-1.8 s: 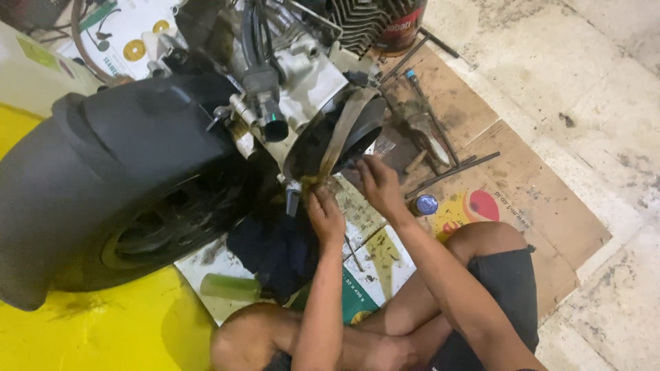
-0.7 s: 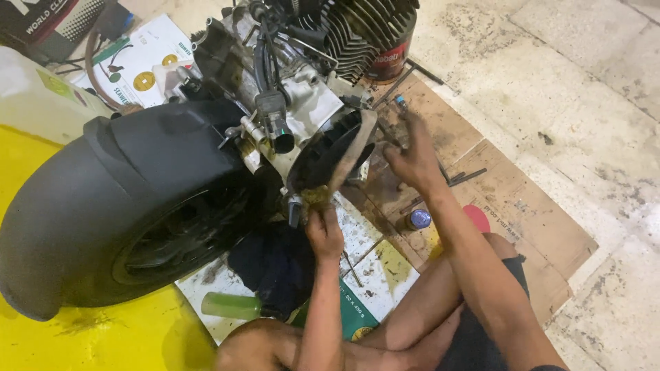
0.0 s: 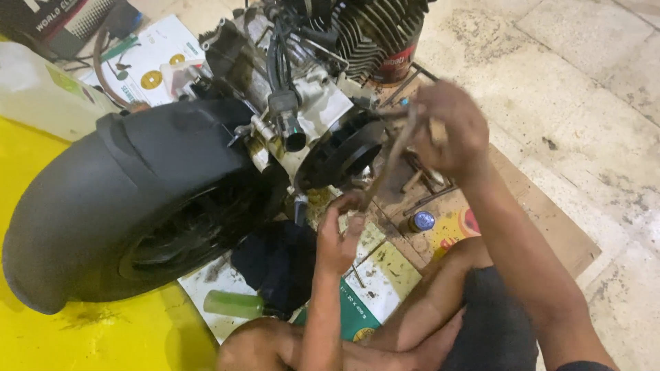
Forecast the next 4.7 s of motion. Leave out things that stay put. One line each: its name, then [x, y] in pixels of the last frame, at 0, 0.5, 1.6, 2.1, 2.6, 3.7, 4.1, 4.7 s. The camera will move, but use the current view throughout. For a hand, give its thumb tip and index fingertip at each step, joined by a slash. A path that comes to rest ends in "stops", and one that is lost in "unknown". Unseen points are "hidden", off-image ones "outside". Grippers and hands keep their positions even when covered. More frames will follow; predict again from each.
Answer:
brown rubber strap: [392, 160] [441, 96] [345, 164] [352, 164] [355, 187] [335, 228] [342, 235] [412, 167]
left hand: [358, 213]/[354, 196] [373, 217]/[362, 195] [305, 210]/[317, 209] [322, 192]/[342, 200] [327, 202]/[343, 207] [338, 248]/[317, 218] [334, 239]/[333, 227] [350, 244]/[345, 225]
right hand: [415, 113]/[416, 114] [493, 70]/[498, 78] [379, 130]/[380, 118] [376, 153]/[376, 147] [385, 157]/[387, 149] [352, 231]/[343, 234] [350, 237]/[341, 224] [362, 180]/[359, 172]

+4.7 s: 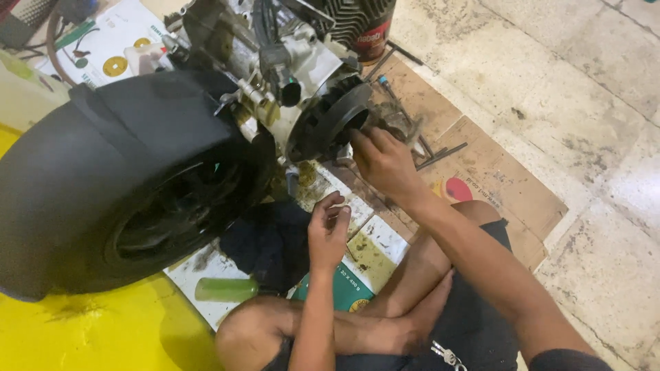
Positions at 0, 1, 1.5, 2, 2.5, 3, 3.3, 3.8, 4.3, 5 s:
brown rubber strap: [400, 129] [346, 184] [338, 173] [377, 206] [369, 221] stops
small bottle with blue cap: [407, 192] [407, 192] [407, 192] [407, 192] [414, 190] [398, 188] [364, 201] [369, 198] [374, 173] [374, 171]
left hand: [344, 210]/[337, 194] [338, 206]/[334, 195] [339, 203]/[335, 194] [306, 214]/[330, 210] [343, 238]/[337, 218] [344, 230]/[335, 216] [357, 233]/[347, 217] [355, 241]/[347, 230] [360, 247]/[353, 239] [357, 254]/[346, 242]
right hand: [352, 146]/[349, 138] [332, 144]/[333, 141] [331, 159]/[325, 154] [352, 243]/[360, 239] [417, 187]/[423, 165] [390, 199]/[399, 172] [361, 225]/[357, 196] [371, 213]/[368, 189] [376, 185]/[377, 166] [394, 209]/[387, 201]

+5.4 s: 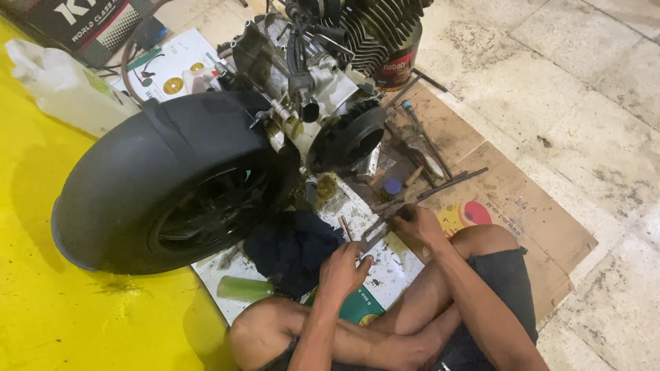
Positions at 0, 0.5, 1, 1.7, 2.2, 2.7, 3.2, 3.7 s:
brown rubber strap: [376, 230] [381, 228] [361, 231] [358, 225] [365, 231] hidden hidden hidden
dark navy rag: [289, 249] [289, 249] [282, 247] [288, 246] [306, 233] stops
left hand: [369, 259]/[364, 249] [366, 250]/[355, 230] [337, 240]/[301, 220] [327, 239]/[315, 219] [354, 234]/[328, 210] [362, 237]/[341, 212] stops
right hand: [391, 220]/[395, 217] [403, 219]/[405, 205] [381, 218]/[377, 208] [381, 221]/[377, 224] [357, 269]/[365, 260] [366, 253]/[372, 251] [366, 242]/[371, 238] [367, 242]/[371, 239]

